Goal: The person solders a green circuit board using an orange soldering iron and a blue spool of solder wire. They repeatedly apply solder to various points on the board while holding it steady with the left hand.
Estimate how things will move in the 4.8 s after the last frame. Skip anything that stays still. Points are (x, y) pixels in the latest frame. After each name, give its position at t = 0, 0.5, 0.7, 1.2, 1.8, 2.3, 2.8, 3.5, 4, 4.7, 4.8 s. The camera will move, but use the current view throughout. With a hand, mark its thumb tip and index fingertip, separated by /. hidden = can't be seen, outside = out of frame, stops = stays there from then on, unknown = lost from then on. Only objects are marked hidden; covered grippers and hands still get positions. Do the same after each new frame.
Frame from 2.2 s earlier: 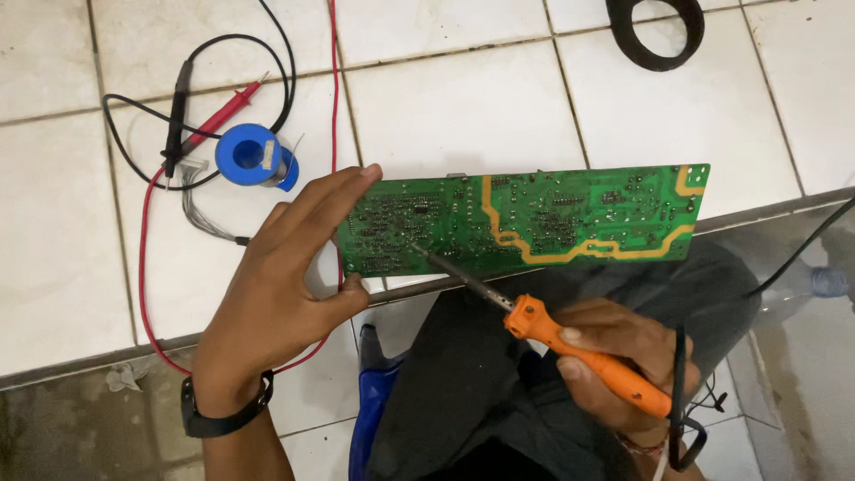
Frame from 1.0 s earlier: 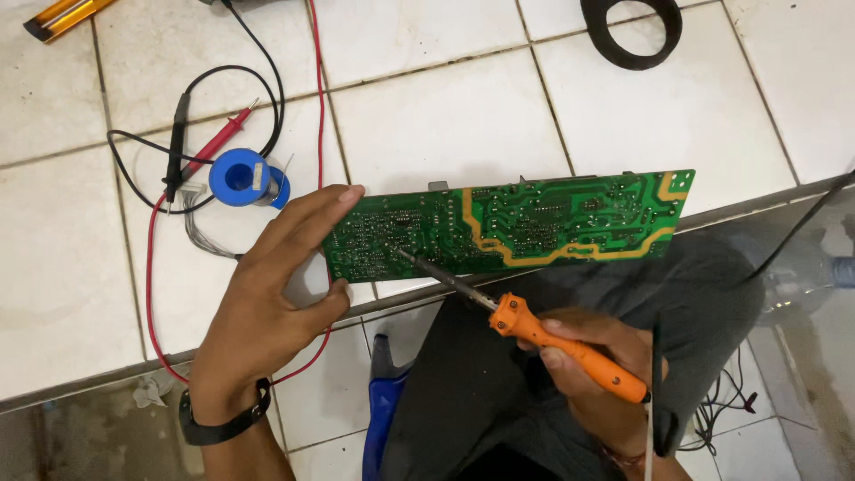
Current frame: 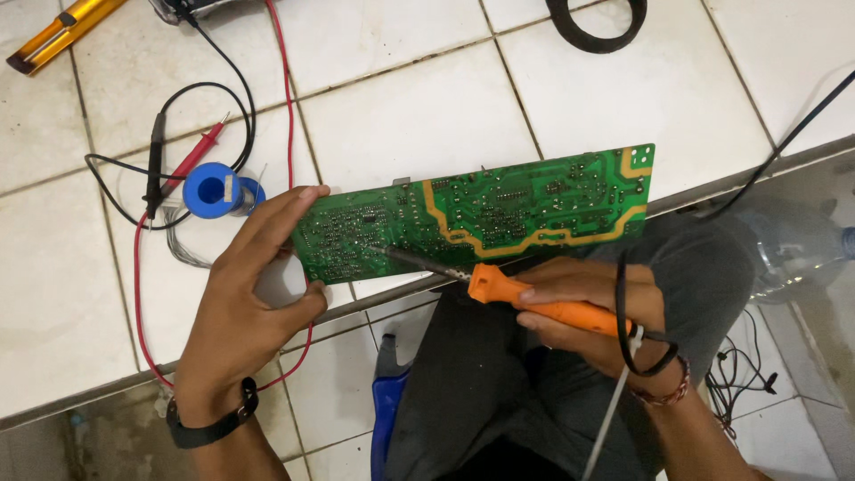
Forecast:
orange soldering iron: (505, 289) (500, 291) (498, 295) (501, 301) (488, 317) (511, 306) (502, 307) (493, 312) (476, 332) (507, 310) (506, 305)
right hand: (519, 323)/(521, 294) (515, 324)/(517, 300) (517, 335)/(517, 312) (517, 339)/(520, 317) (519, 361)/(498, 355) (525, 348)/(534, 331) (513, 346)/(519, 332) (506, 346)/(510, 339) (486, 371)/(488, 369) (535, 334)/(542, 325) (535, 325)/(542, 316)

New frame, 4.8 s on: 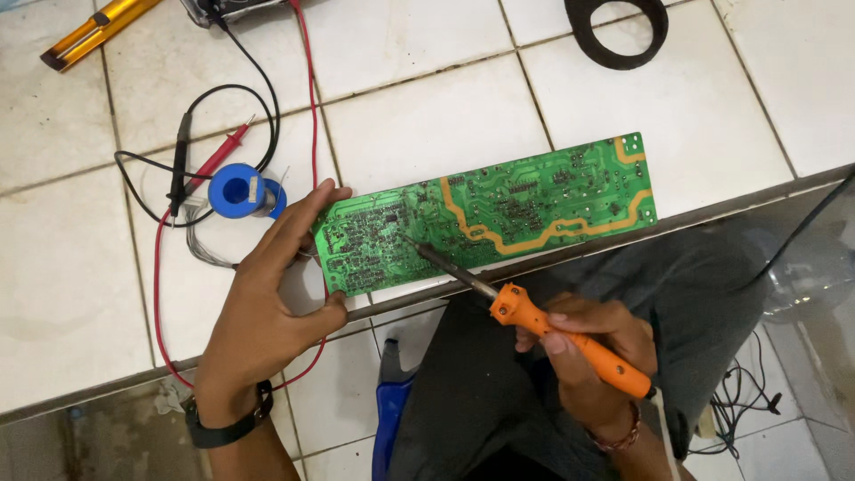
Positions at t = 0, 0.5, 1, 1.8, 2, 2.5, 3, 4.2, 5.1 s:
orange soldering iron: (521, 311) (538, 271) (530, 275) (522, 303) (538, 300) (529, 291) (529, 287) (509, 309) (516, 314)
right hand: (550, 331)/(557, 323) (568, 279)/(570, 270) (552, 295)/(558, 285) (542, 331)/(548, 322) (566, 330)/(572, 317) (554, 319)/(558, 309) (555, 314)/(552, 303) (524, 352)/(524, 337) (526, 348)/(539, 338)

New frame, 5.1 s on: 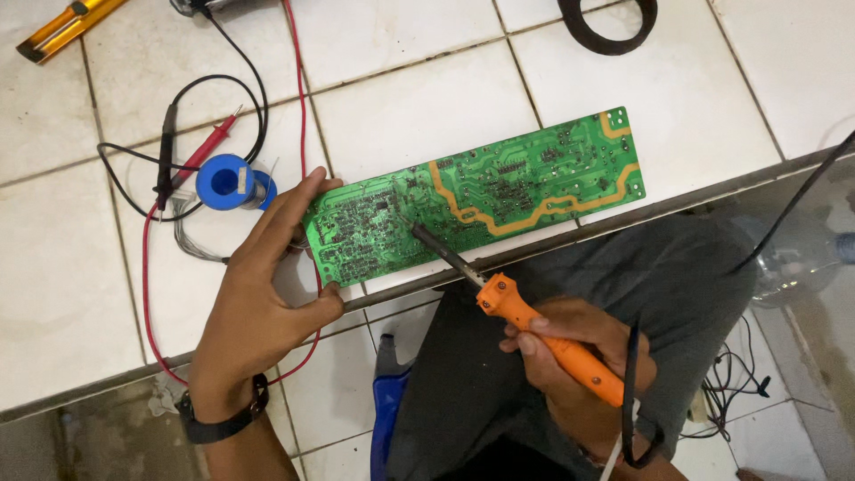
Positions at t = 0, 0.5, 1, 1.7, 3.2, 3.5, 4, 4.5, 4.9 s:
orange soldering iron: (509, 303) (505, 290) (529, 226) (532, 188) (532, 249) (529, 249) (525, 258) (500, 301) (512, 288)
right hand: (519, 337)/(532, 326) (517, 330)/(523, 317) (557, 256)/(556, 247) (563, 176)/(563, 176) (565, 266)/(566, 256) (561, 260)/(566, 253) (558, 258)/(562, 262) (524, 326)/(531, 320) (539, 311)/(542, 303)

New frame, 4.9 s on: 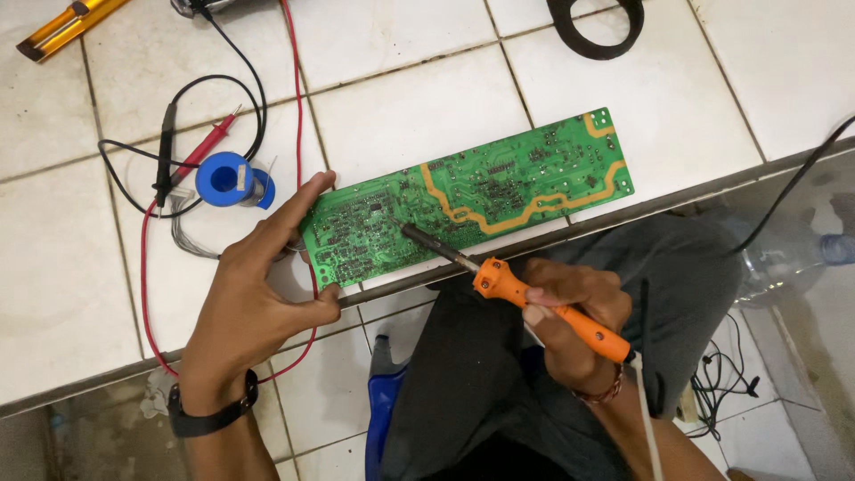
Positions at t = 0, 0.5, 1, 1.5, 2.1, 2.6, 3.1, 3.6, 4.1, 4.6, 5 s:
orange soldering iron: (506, 285) (488, 305) (503, 303) (492, 299) (481, 318) (508, 296) (501, 309) (496, 302) (518, 291) (501, 299) (512, 299)
right hand: (532, 307)/(535, 299) (505, 339)/(502, 332) (521, 335)/(522, 328) (507, 329)/(510, 322) (483, 351)/(506, 359) (519, 334)/(530, 332) (518, 344)/(517, 332) (515, 336)/(514, 326) (543, 328)/(544, 312) (519, 333)/(523, 320) (529, 337)/(536, 322)

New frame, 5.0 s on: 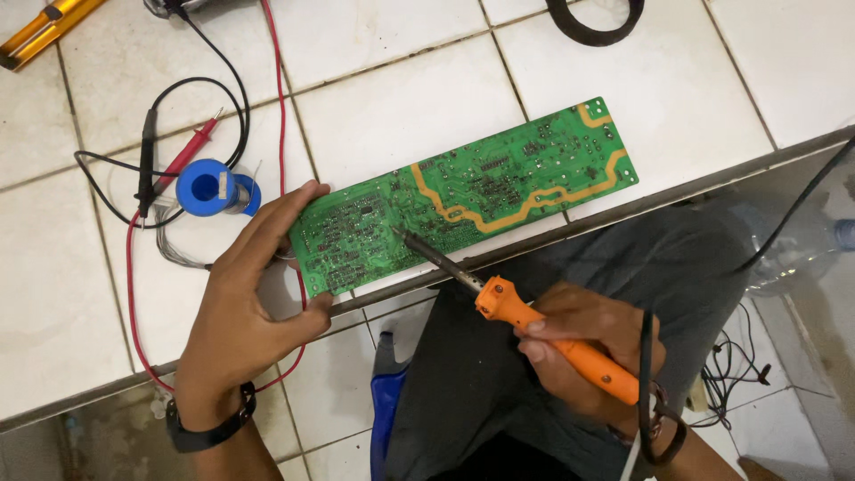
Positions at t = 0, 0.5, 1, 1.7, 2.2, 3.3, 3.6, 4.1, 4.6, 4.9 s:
orange soldering iron: (509, 305) (527, 305) (512, 311) (532, 280) (543, 243) (545, 244) (542, 239) (537, 247) (549, 241) (551, 240)
left hand: (324, 303)/(316, 187) (376, 301)/(310, 172) (374, 295)/(326, 189) (378, 293)/(332, 199) (376, 295)/(333, 199) (373, 292)/(331, 192) stops
right hand: (528, 344)/(534, 329) (553, 337)/(542, 309) (525, 347)/(522, 318) (562, 307)/(543, 290) (582, 251)/(562, 235) (578, 247)/(562, 237) (574, 240)/(555, 228) (566, 247)/(550, 240) (585, 237)/(572, 228) (586, 239)/(569, 227)

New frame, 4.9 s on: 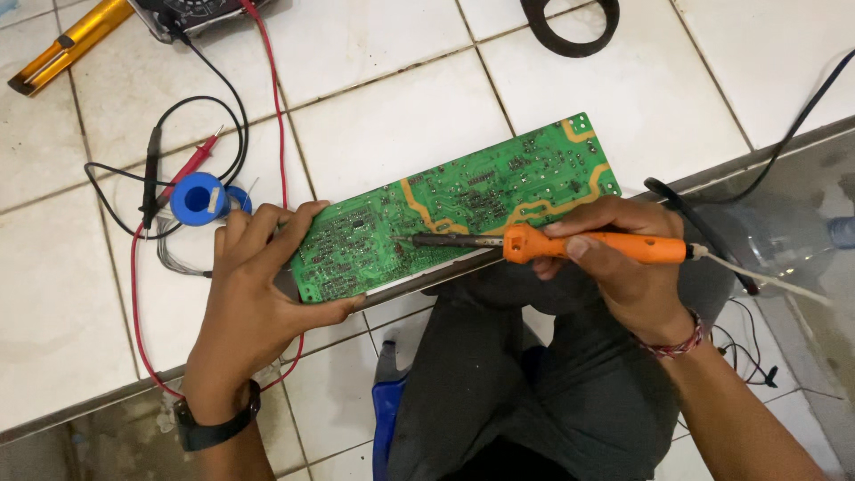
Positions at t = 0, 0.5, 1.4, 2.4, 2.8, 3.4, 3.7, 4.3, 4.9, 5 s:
green circuit board: (453, 208) (451, 211) (448, 211) (444, 206) (447, 207) (444, 203) (441, 206) (434, 210) (428, 206) (428, 205)
orange soldering iron: (534, 244) (529, 248) (522, 265) (513, 277) (519, 259) (509, 281) (501, 299) (490, 330) (459, 347) (456, 347)
left hand: (361, 302)/(328, 205) (356, 299)/(327, 205) (356, 300)/(327, 205) (365, 299)/(325, 209) (367, 300)/(325, 211) (366, 297)/(321, 211) (364, 296)/(321, 209) (368, 310)/(315, 208) (371, 310)/(308, 210) (372, 310)/(309, 212)
right hand: (566, 243)/(551, 232) (555, 245)/(544, 238) (543, 271)/(540, 259) (535, 293)/(527, 277) (550, 274)/(542, 264) (535, 299)/(528, 293) (521, 319)/(512, 307) (503, 359)/(501, 342) (469, 377)/(468, 356) (460, 376)/(464, 355)

